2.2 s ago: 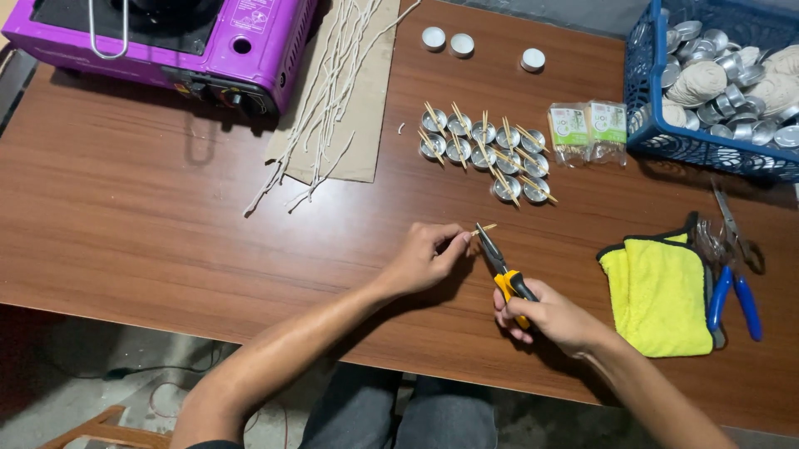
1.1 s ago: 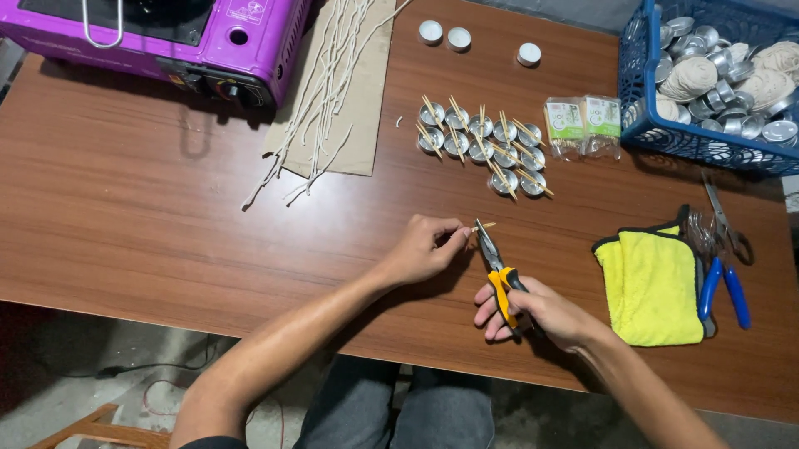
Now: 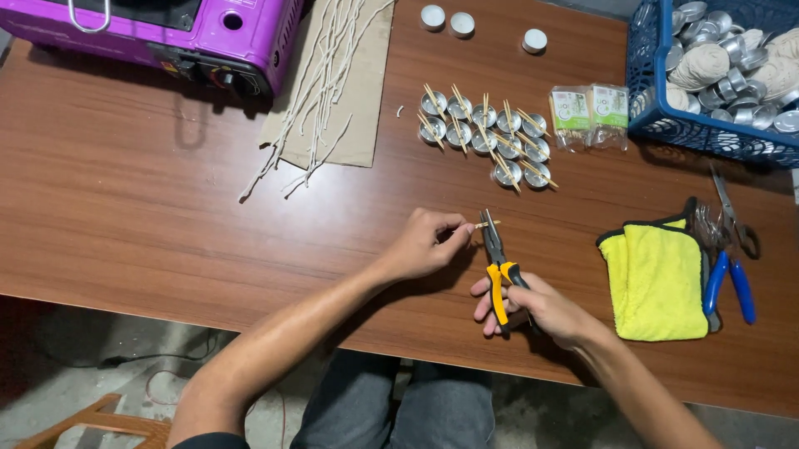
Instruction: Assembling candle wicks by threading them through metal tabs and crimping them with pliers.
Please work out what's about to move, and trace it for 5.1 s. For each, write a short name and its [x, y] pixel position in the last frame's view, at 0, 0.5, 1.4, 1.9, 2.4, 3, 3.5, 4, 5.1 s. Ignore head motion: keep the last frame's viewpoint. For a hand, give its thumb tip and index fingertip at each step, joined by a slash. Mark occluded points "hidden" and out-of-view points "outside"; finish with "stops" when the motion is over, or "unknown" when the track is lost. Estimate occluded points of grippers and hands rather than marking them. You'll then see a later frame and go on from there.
yellow and black needle-nose pliers: [501, 267] [500, 270] [499, 266] [568, 257] [629, 190] stops
toothpick holder with tied wick: [486, 224] [487, 226] [486, 220] [468, 198] [461, 194] [470, 214] [463, 217] [464, 217] [468, 213]
left hand: [472, 230]/[468, 248] [475, 230]/[470, 247] [471, 221]/[464, 246] [448, 200]/[444, 227] [445, 193]/[430, 217] [457, 212]/[441, 234] [465, 216]/[450, 235] [460, 217]/[448, 235] [455, 207]/[440, 227]
right hand: [509, 307]/[476, 293] [508, 313]/[476, 294] [507, 306]/[478, 278] [562, 295]/[539, 261] [608, 205]/[644, 204] [496, 217]/[496, 205] [469, 223]/[467, 218] [472, 221]/[468, 218] [482, 218]/[475, 211]

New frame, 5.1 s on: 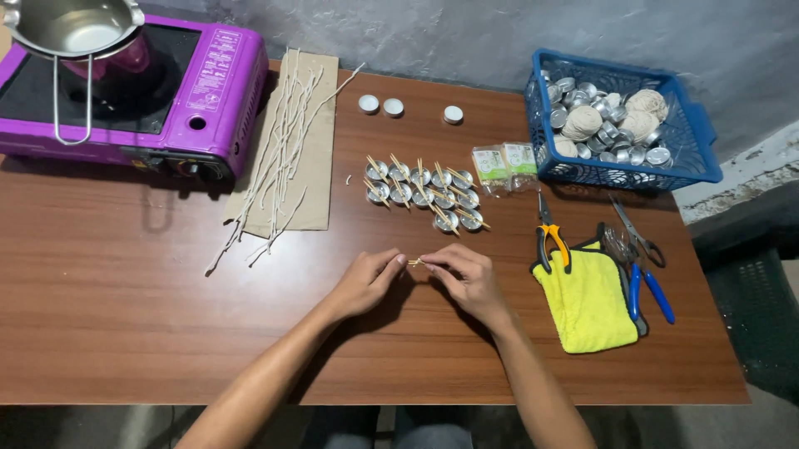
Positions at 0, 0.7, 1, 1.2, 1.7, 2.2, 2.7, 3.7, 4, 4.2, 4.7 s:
aluminium tealight cup: hidden hidden hidden hidden hidden hidden hidden [587, 172] [479, 258] stops
right hand: [428, 265]/[420, 259] [614, 213]/[608, 203] [603, 215]/[598, 207] [603, 210]/[602, 203] [621, 201]/[621, 196] [647, 159]/[642, 158] [622, 147]/[626, 148] [590, 175]/[590, 163] [486, 275]/[475, 267] [465, 267]/[458, 256] [431, 267]/[425, 262]

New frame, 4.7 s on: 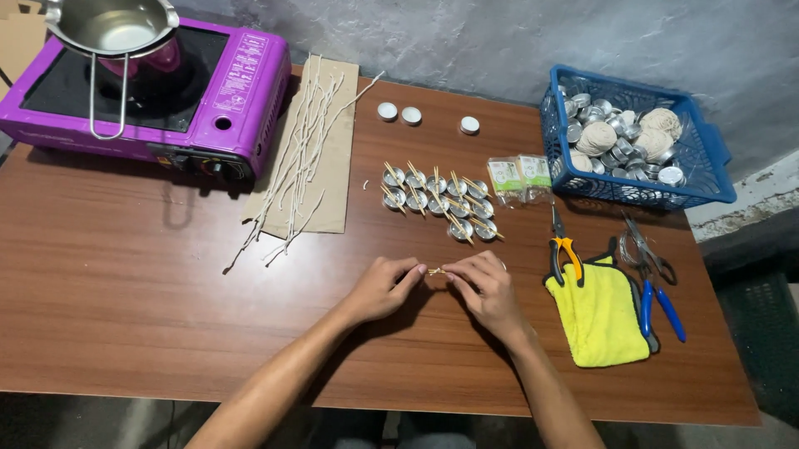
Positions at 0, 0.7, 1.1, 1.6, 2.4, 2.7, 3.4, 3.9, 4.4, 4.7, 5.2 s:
toothpick holder with tied wick: [436, 271] [491, 259] [490, 264] [495, 265] [446, 250] [444, 245] [445, 238] stops
aluminium tealight cup: [491, 272] [491, 270] [491, 270] [491, 271] [439, 254] [437, 248] [440, 241] stops
left hand: [426, 266]/[416, 286] [419, 263]/[410, 286] [420, 264]/[410, 287] [411, 251]/[407, 273] [373, 224]/[382, 248] stops
right hand: [448, 274]/[442, 269] [509, 272]/[505, 267] [505, 274]/[502, 268] [486, 286]/[503, 263] [433, 265]/[457, 257] [434, 262]/[459, 252] [437, 269]/[440, 261] [448, 271]/[450, 265] [445, 264]/[452, 260] [448, 254]/[461, 256] [455, 252]/[461, 258]

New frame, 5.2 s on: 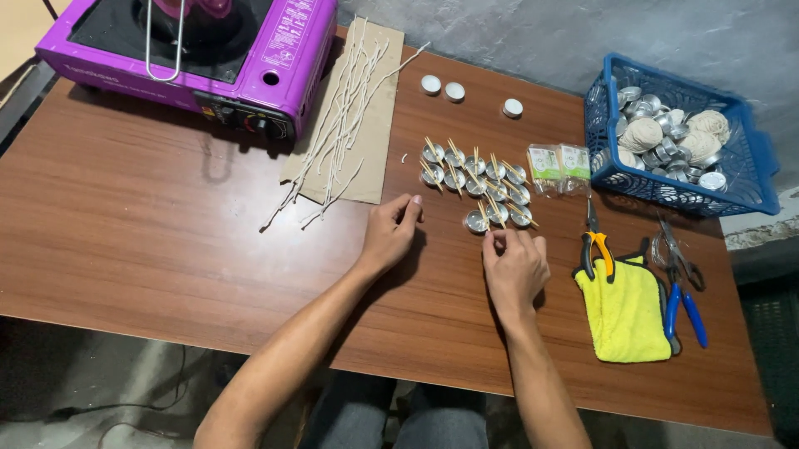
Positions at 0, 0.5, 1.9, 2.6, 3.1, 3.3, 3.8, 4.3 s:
right hand: [488, 236]/[494, 242] [490, 240]/[496, 243] [476, 236]/[474, 227] [499, 239]/[499, 239] [577, 248]/[607, 243] [581, 249]/[607, 242] [704, 276]/[706, 275] [689, 279]/[699, 280]

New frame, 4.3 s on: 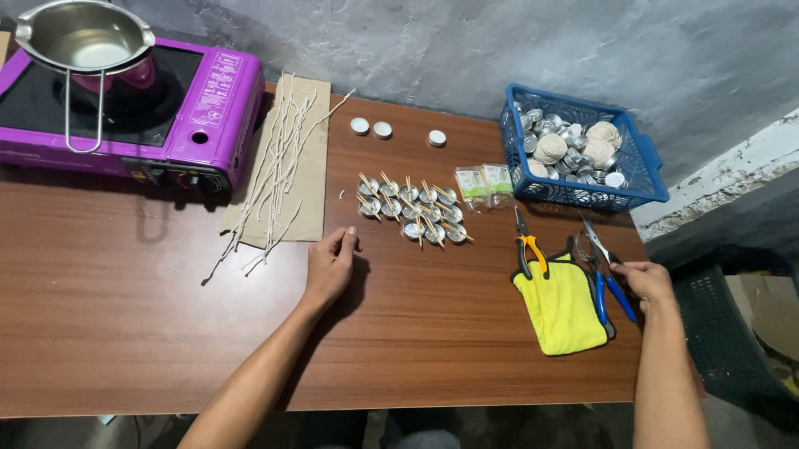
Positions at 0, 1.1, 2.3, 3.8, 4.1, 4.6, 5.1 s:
black-handled scissors: [604, 252] [664, 239] [425, 310] [416, 309] [416, 310] [503, 292] [631, 257]
white wick string: [277, 242] [292, 216] [392, 259] [404, 283] [401, 281] [344, 228] hidden
left hand: [352, 230]/[359, 253] [293, 218]/[276, 216] [391, 262]/[392, 260] [404, 281]/[407, 284] [403, 285]/[403, 283] [343, 234]/[346, 227] [283, 206]/[283, 210]
right hand: [612, 267]/[622, 267] [662, 270]/[655, 260] [424, 344]/[431, 334] [409, 329]/[423, 339] [408, 329]/[417, 335] [495, 328]/[501, 315] [625, 271]/[640, 272]

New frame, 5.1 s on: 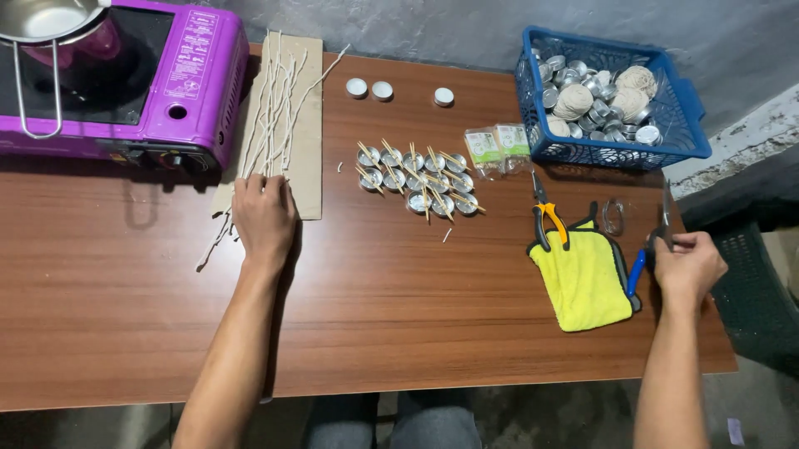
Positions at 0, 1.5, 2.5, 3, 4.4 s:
black-handled scissors: [665, 224] [637, 219] stops
left hand: [280, 183]/[280, 188] [308, 212]/[317, 218] [302, 210]/[319, 216] [302, 209]/[319, 215] [411, 259]/[404, 264]
right hand: [658, 239]/[674, 241] [503, 179]/[494, 171] [492, 162]/[495, 167] [501, 160]/[501, 160] [442, 247]/[440, 250]

